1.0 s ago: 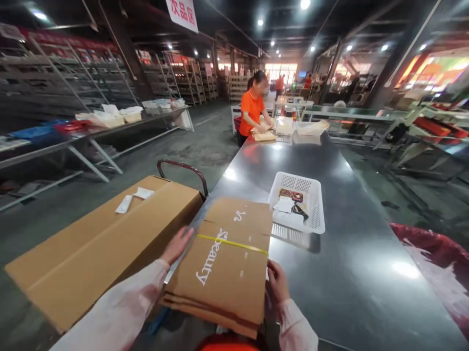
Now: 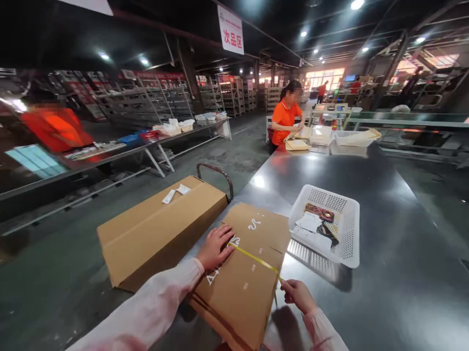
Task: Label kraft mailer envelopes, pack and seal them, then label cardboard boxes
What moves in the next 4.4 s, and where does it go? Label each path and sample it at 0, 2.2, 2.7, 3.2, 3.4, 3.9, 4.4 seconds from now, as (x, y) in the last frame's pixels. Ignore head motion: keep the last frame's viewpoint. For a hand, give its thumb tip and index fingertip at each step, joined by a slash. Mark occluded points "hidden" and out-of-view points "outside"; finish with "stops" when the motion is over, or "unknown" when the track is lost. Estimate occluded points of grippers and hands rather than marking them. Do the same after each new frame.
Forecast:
yellow plastic strap: (256, 259) (416, 310) outside outside hidden hidden hidden
white perforated plastic basket: (325, 224) (325, 224) (325, 224) (325, 224) (325, 224) (342, 262) (360, 287)
bunch of white paper labels: (312, 227) (312, 227) (312, 227) (312, 227) (312, 227) (312, 227) (336, 293)
left hand: (233, 246)/(236, 234) (337, 246)/(320, 233) unknown
right hand: (278, 278)/(282, 291) outside outside outside (376, 263)/(367, 255) (371, 334)/(362, 323) (353, 323)/(344, 301)

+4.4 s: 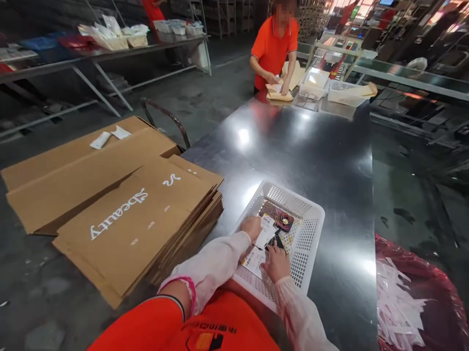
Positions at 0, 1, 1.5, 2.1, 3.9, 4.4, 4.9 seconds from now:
bunch of white paper labels: (259, 244) (234, 236) (238, 248) (220, 242) (236, 253) (231, 245) (244, 237)
left hand: (265, 226)/(265, 224) (228, 230)/(230, 226) (233, 240)/(235, 236) (216, 238)/(216, 233) (234, 245)/(232, 239) (224, 239)/(225, 233) (239, 228)/(240, 221)
right hand: (266, 264)/(267, 248) (280, 254)/(279, 258) unknown

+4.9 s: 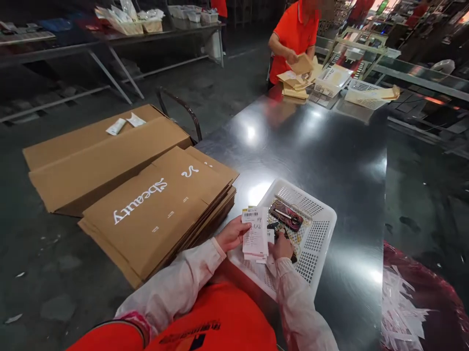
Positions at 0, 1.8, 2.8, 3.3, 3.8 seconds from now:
bunch of white paper labels: (255, 234) (268, 257) (279, 255) (260, 280) (250, 268)
left hand: (254, 225)/(254, 219) (268, 235)/(272, 239) (256, 317)/(244, 323) (250, 250)/(255, 241) unknown
right hand: (269, 237)/(274, 235) (275, 249)/(274, 236) (289, 250)/(282, 245) (263, 270)/(264, 258) (267, 269)/(273, 254)

